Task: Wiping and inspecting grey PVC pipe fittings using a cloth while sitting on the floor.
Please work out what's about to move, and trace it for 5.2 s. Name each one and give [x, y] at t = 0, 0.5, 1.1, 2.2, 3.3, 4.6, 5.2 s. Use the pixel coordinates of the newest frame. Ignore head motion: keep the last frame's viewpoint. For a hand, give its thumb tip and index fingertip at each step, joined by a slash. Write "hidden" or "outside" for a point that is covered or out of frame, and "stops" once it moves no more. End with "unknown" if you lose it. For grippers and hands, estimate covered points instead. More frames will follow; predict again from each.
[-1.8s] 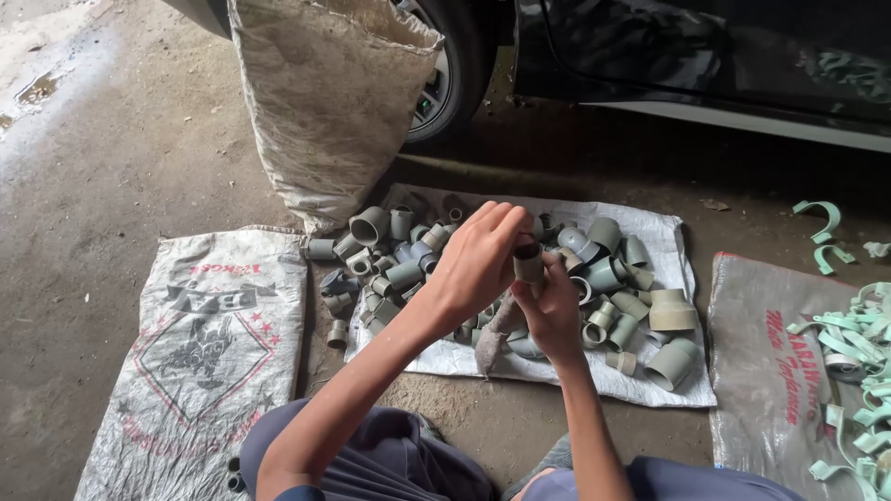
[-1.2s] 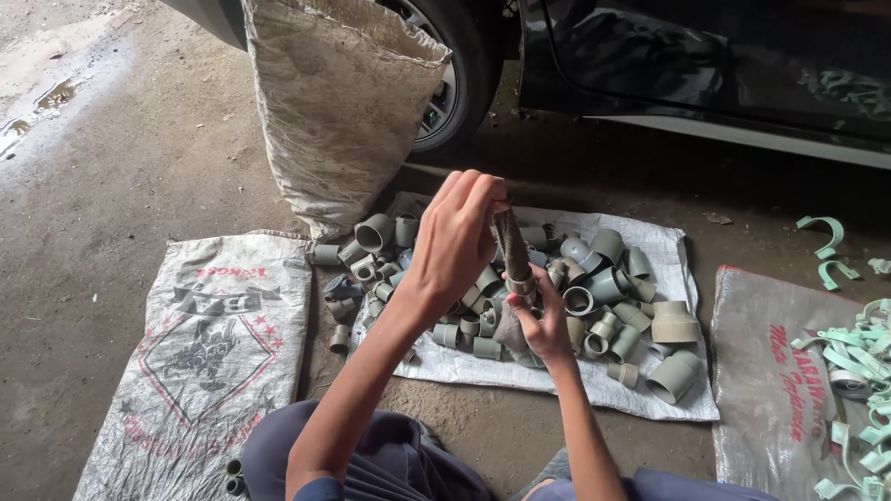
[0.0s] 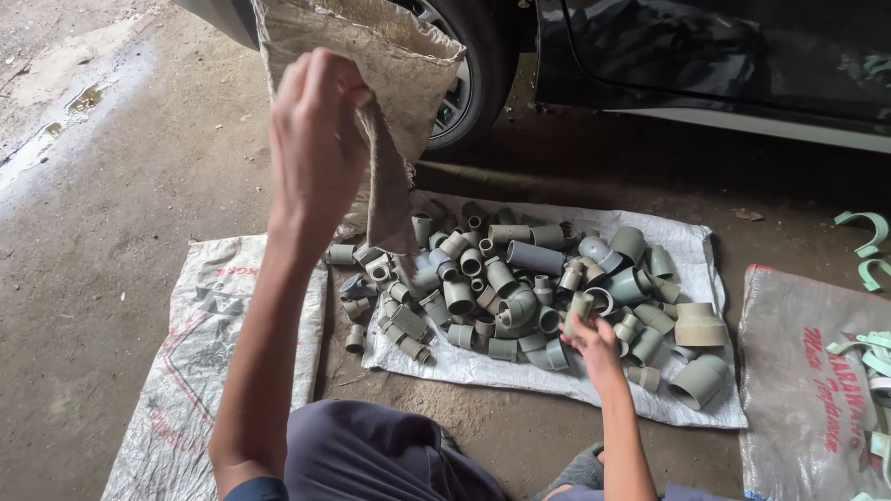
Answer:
grey-brown cloth rag: [386, 188] [431, 257] [412, 293] stops
smooth grey-green PVC coupling: [578, 315] [560, 295] [552, 295] [546, 310] [532, 298] [499, 310] [521, 308]
left hand: [345, 86]/[355, 86] [404, 220]/[400, 222] [478, 294]/[477, 296] [493, 306]/[491, 307] [504, 323]/[499, 310] [498, 316]/[495, 302] [493, 315]/[485, 299]
right hand: [570, 319]/[571, 311] [590, 284]/[565, 275] [586, 292]/[543, 276] [532, 333]/[538, 291] [522, 319]/[575, 274] [488, 353]/[517, 284] [514, 329]/[525, 297]

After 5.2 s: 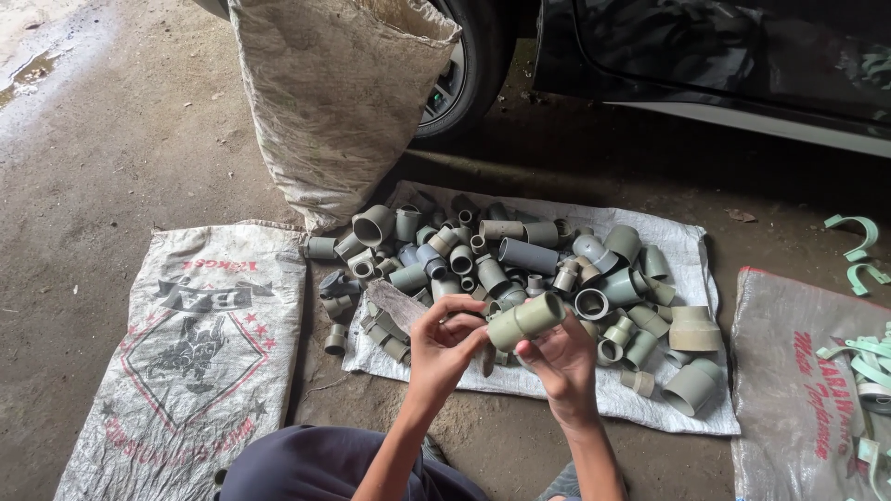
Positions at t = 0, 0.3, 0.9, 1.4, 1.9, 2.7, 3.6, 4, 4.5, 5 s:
grey-brown cloth rag: [395, 305] [397, 304] [396, 312] [460, 320] [497, 343] [500, 349] [521, 336] [483, 349] [519, 348] [544, 331]
smooth grey-green PVC coupling: [525, 321] [542, 310] [501, 309] [544, 293] [509, 297] [500, 294] [522, 298] [484, 312] [505, 324] [526, 337]
left hand: [492, 329]/[484, 309] [488, 326]/[483, 311] [503, 326]/[469, 306] [487, 332]/[491, 327] [456, 305]/[472, 290] [488, 313]/[489, 314] [494, 328]/[505, 308] [482, 341]/[474, 325] [516, 358]/[516, 340] [545, 347]/[536, 310]
right hand: [517, 345]/[529, 308] [532, 337]/[537, 312] [494, 348]/[512, 305] [531, 322]/[555, 298] [522, 323]/[520, 306] [515, 316]/[511, 295] [541, 319]/[550, 288] [513, 328]/[512, 307] unknown

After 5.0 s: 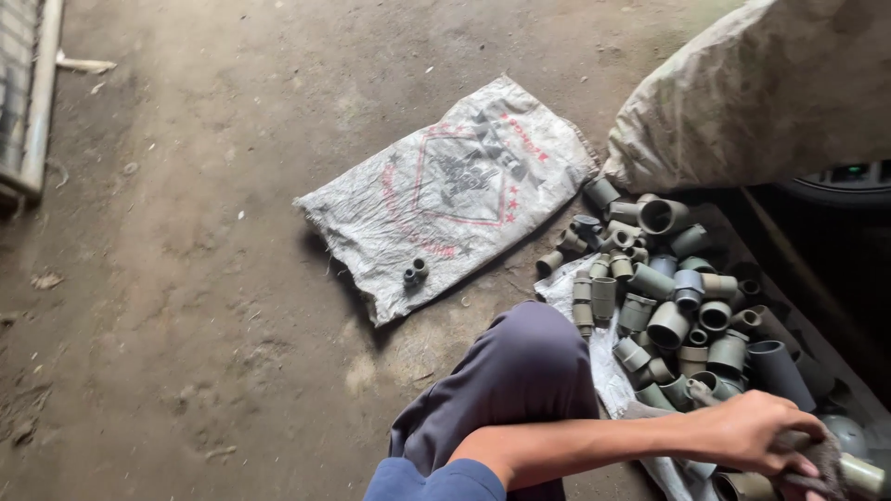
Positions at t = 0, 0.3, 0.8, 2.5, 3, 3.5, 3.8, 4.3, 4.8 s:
grey-brown cloth rag: [816, 462] [815, 451] [791, 432] hidden hidden [641, 397] [744, 346] [837, 404] outside
smooth grey-green PVC coupling: [821, 457] [832, 478] [824, 444] [457, 254] [440, 271] stops
left hand: [810, 476]/[820, 439] [796, 459]/[819, 437] [799, 426]/[781, 421] unknown

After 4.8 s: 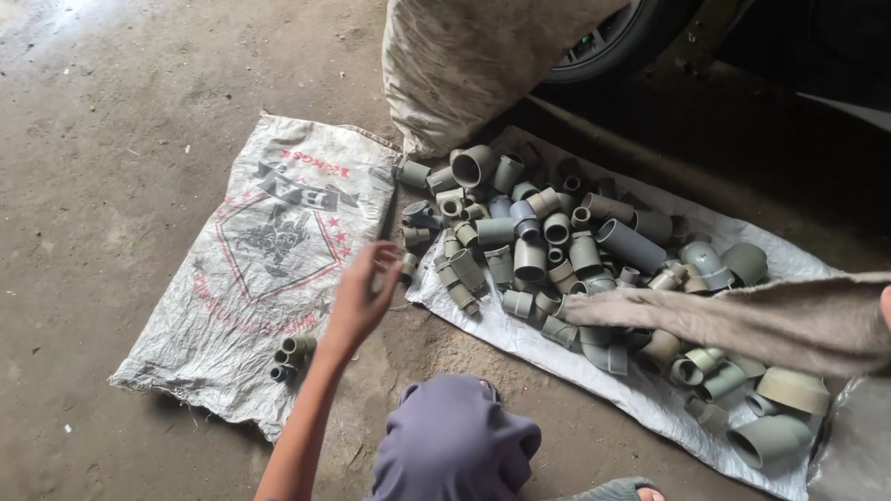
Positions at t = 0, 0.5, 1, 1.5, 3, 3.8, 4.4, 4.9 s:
grey-brown cloth rag: [766, 323] [780, 395] [838, 432] [857, 396] [657, 399] [650, 405] [638, 396] [646, 437]
threaded grey PVC adapter: [464, 299] [478, 290] [510, 296] [881, 287] [656, 327] [633, 341] [625, 331] [657, 324]
left hand: [401, 267]/[397, 246] [455, 296]/[473, 285] [509, 304]/[500, 297] [878, 295]/[855, 292] [638, 325]/[648, 345] [622, 335]/[633, 351] [606, 323]/[619, 345] [642, 318]/[664, 331]
right hand: [866, 297]/[855, 314] [877, 365]/[853, 370] outside outside [664, 360]/[669, 355] [660, 363]/[658, 362] [644, 365]/[640, 362] [684, 335]/[685, 327]

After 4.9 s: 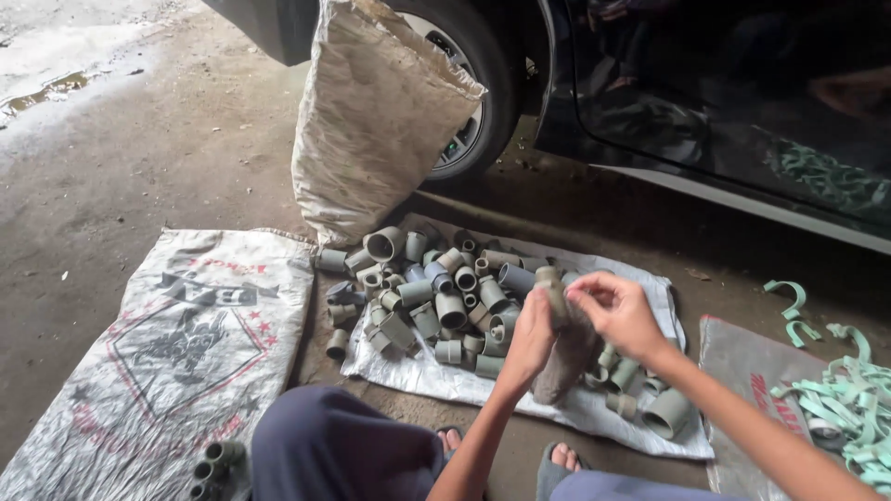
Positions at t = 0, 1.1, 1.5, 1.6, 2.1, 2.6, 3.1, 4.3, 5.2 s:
grey-brown cloth rag: [565, 355] [542, 343] [572, 314] [572, 314] [572, 314] [572, 314] [572, 314] [576, 319] [564, 325]
threaded grey PVC adapter: [550, 292] [529, 296] [543, 287] [551, 284] [563, 282] [562, 283] [573, 282] [569, 284] [534, 275]
left hand: [539, 288]/[557, 301] [512, 300]/[535, 307] [527, 290]/[542, 309] [539, 285]/[560, 298] [551, 284]/[561, 276] [545, 282]/[570, 292] [581, 290]/[581, 276] [561, 285]/[569, 314] [533, 283]/[540, 303]
right hand: [567, 291]/[566, 286] [547, 306]/[551, 299] [565, 288]/[563, 289] [575, 284]/[568, 281] [592, 277]/[593, 275] [594, 276]/[595, 273] [581, 289]/[590, 282] [588, 289]/[593, 290] [554, 294]/[552, 295]

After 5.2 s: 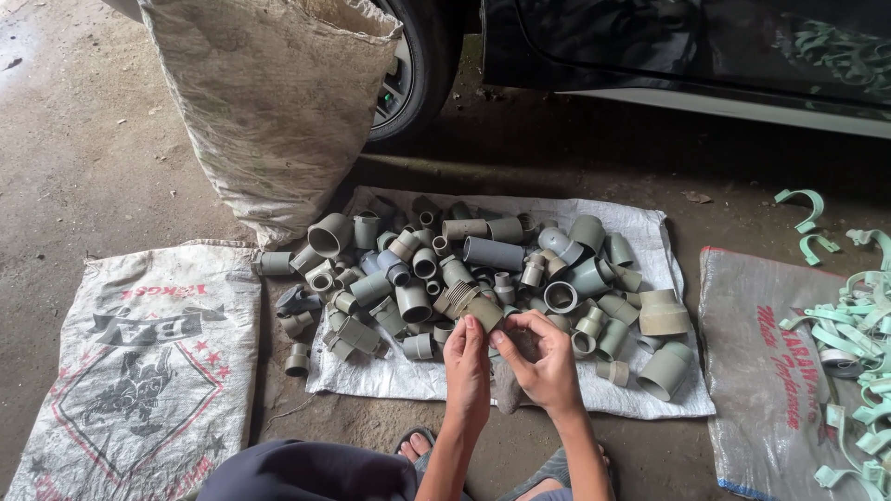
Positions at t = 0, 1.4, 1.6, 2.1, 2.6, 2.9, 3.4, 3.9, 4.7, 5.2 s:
grey-brown cloth rag: [511, 373] [541, 392] [533, 393] [523, 365] [492, 361] [502, 369] [514, 365] [514, 371] [518, 371] [508, 376]
threaded grey PVC adapter: [472, 306] [426, 305] [434, 307] [490, 312] [480, 314] [494, 322] [507, 316] [506, 317] [507, 322] [503, 310]
left hand: [471, 318]/[483, 341] [412, 315]/[436, 299] [417, 313]/[441, 298] [491, 321]/[474, 304] [475, 322]/[475, 299] [483, 322]/[493, 324] [502, 326]/[513, 342] [501, 329]/[502, 351] [494, 331]/[497, 340] [497, 326]/[502, 307]
right hand: [495, 335]/[497, 329] [506, 360]/[521, 364] [532, 331]/[558, 314] [533, 326]/[547, 303] [488, 331]/[490, 323] [513, 320]/[517, 308] [531, 322]/[533, 316] [527, 325]/[527, 321] [539, 323]/[538, 315] [514, 333]/[518, 313]

